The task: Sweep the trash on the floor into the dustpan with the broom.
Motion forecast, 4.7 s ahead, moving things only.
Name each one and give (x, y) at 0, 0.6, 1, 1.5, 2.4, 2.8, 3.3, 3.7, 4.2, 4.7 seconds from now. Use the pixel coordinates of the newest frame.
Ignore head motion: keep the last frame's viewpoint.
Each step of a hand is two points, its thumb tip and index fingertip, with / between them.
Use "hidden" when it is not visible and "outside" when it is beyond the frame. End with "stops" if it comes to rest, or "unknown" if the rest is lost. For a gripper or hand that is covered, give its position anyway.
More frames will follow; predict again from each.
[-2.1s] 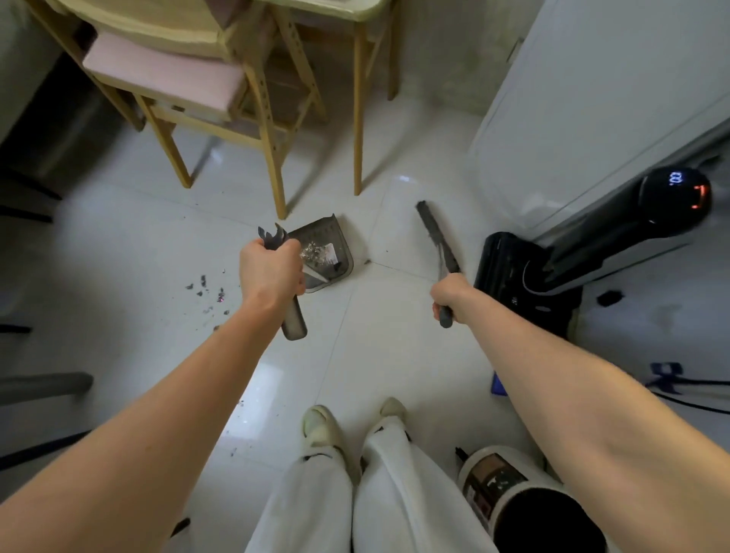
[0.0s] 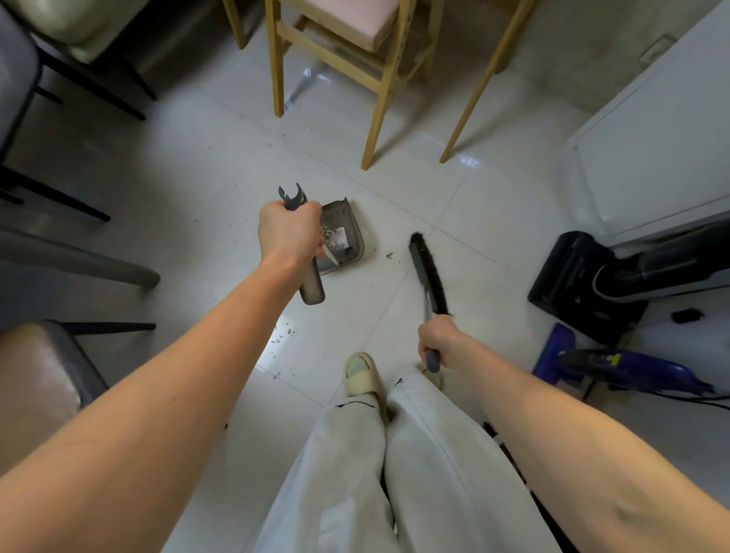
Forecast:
gray long-handled dustpan: (335, 237) (397, 207) (517, 155) (589, 84) outside outside outside outside outside outside
black-bristled broom: (429, 285) (453, 243) (573, 201) (642, 47) (631, 25) outside (632, 33) outside outside outside
left hand: (311, 220)/(308, 219) (392, 158)/(393, 148) (506, 98)/(515, 86) (562, 43)/(577, 28) outside outside outside outside outside outside
right hand: (427, 338)/(423, 338) (501, 280)/(507, 279) (635, 244)/(636, 248) (686, 98)/(697, 102) (698, 39)/(680, 55) outside/(634, 8) (693, 36)/(674, 54) outside/(624, 7) (663, 3)/(675, 2) outside/(672, 12)

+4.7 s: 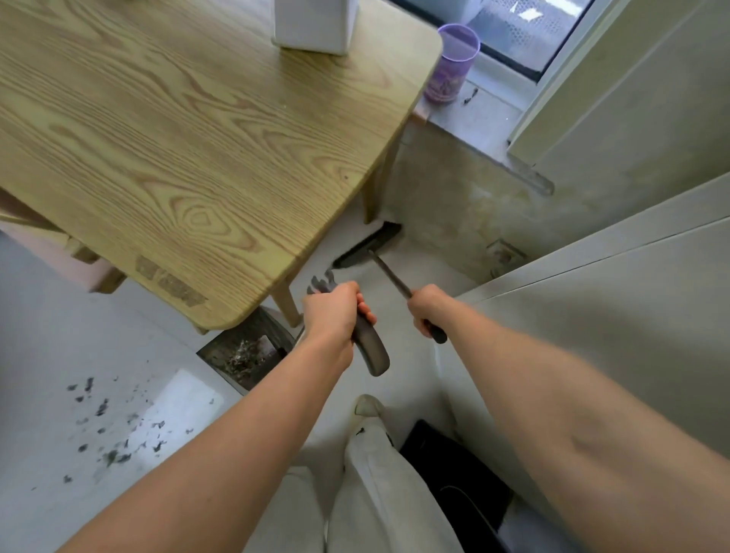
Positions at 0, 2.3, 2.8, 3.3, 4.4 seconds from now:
gray long-handled dustpan: (250, 352) hidden outside outside outside
black-bristled broom: (375, 255) (305, 450) outside outside outside
right hand: (419, 309)/(412, 319) (351, 512)/(345, 521) outside outside outside

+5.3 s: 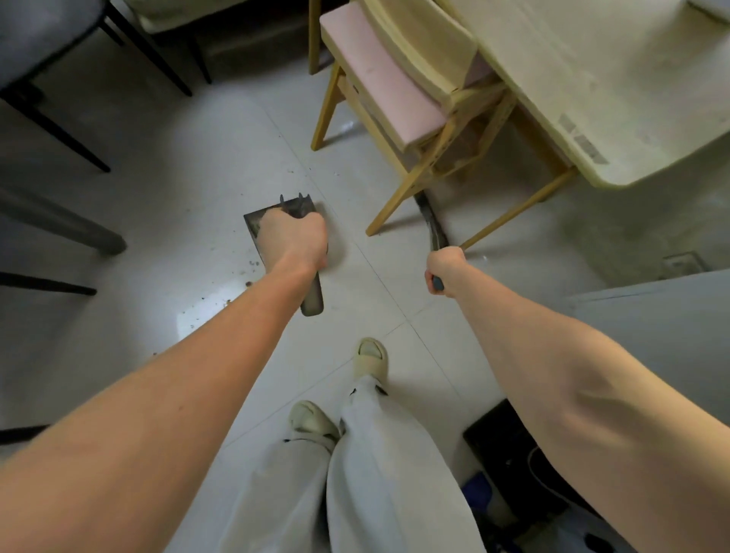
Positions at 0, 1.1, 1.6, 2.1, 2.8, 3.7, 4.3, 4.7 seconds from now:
gray long-handled dustpan: (285, 211) (368, 204) (289, 287) (206, 318) (189, 201) (190, 56) (131, 69) (135, 64)
black-bristled broom: (433, 228) (431, 246) (366, 289) (294, 337) (314, 160) (291, 127) (260, 158) (287, 120)
left hand: (303, 226)/(308, 225) (351, 189)/(357, 184) (262, 262)/(263, 258) (178, 292)/(175, 292) (171, 196)/(168, 194) (183, 61)/(184, 62) (141, 81)/(138, 74) (163, 67)/(163, 69)
right hand: (431, 263)/(431, 261) (426, 303)/(420, 295) unknown

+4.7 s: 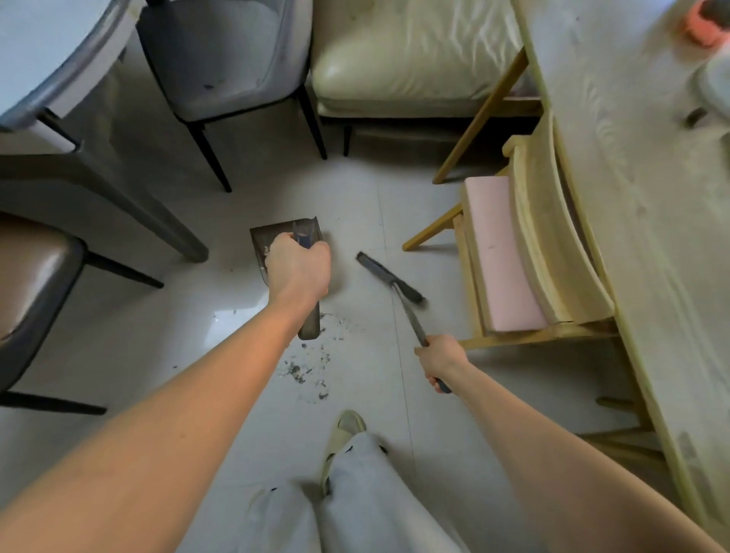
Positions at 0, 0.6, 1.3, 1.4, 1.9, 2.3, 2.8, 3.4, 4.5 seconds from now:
gray long-handled dustpan: (293, 236) (372, 243) (347, 258) (328, 263) (161, 396) (22, 551) (56, 545) (74, 528) (293, 131)
black-bristled broom: (395, 286) (456, 306) (382, 343) (382, 340) (248, 434) (221, 490) outside (205, 505) (407, 132)
left hand: (313, 246)/(313, 245) (386, 261)/(384, 257) (348, 263)/(350, 261) (327, 271)/(329, 266) (148, 391)/(134, 401) (31, 476)/(13, 482) (47, 503)/(28, 514) (75, 460)/(44, 473) (339, 110)/(330, 122)
right hand: (423, 354)/(419, 356) (434, 354)/(431, 340) (410, 393)/(409, 372) (407, 398)/(406, 375) (275, 516)/(257, 534) outside outside outside (433, 178)/(436, 185)

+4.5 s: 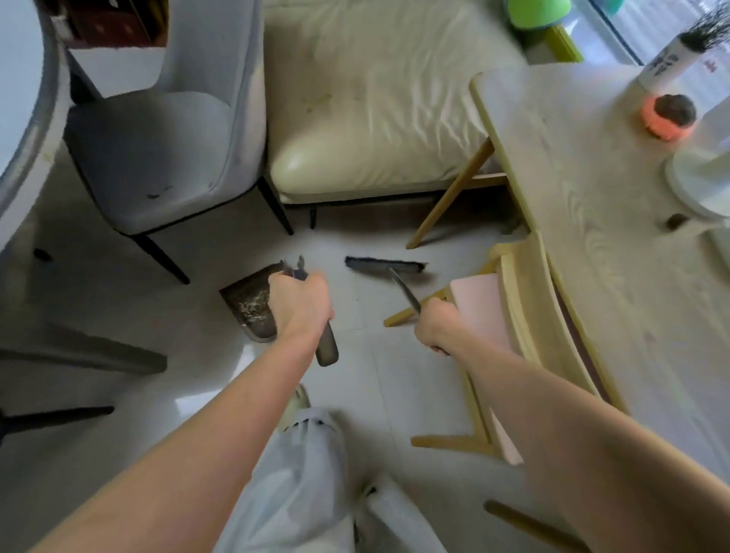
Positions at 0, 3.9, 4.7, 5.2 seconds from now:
gray long-handled dustpan: (260, 303) (304, 162) (277, 193) (190, 289)
black-bristled broom: (391, 271) (367, 206) (344, 219) (314, 312)
left hand: (313, 277)/(303, 279) (358, 162)/(361, 156) (265, 187)/(261, 185) (248, 264)/(250, 255)
right hand: (428, 327)/(431, 329) (373, 242)/(367, 236) (379, 249)/(372, 251) (376, 337)/(373, 336)

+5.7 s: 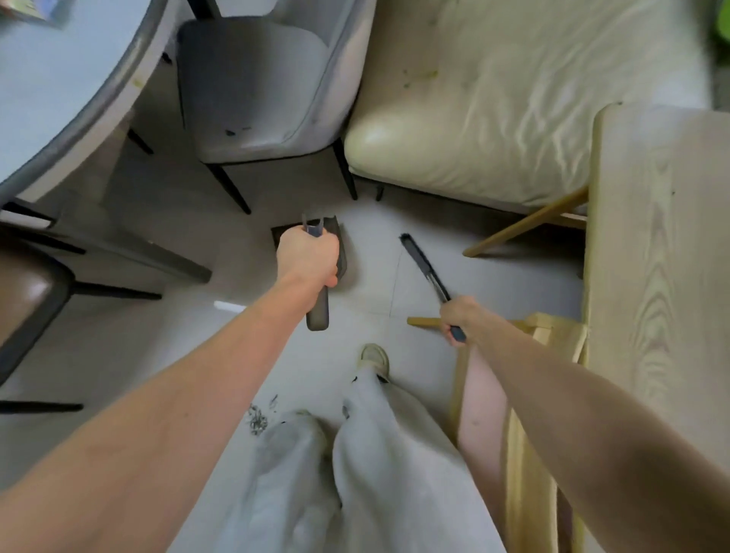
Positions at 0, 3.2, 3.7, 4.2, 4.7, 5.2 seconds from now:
gray long-handled dustpan: (323, 239) (100, 534) (171, 443) (186, 440) (206, 393) (179, 326)
black-bristled broom: (429, 271) (195, 446) (305, 342) (276, 426) (268, 277) (269, 236)
left hand: (322, 244)/(323, 244) (81, 513)/(60, 530) (152, 440)/(139, 453) (167, 435)/(154, 447) (186, 363)/(178, 363) (225, 289)/(225, 289)
right hand: (436, 328)/(423, 336) (276, 461)/(269, 461) (343, 381)/(337, 387) (329, 450)/(324, 455) (321, 341)/(309, 339) (301, 282)/(302, 277)

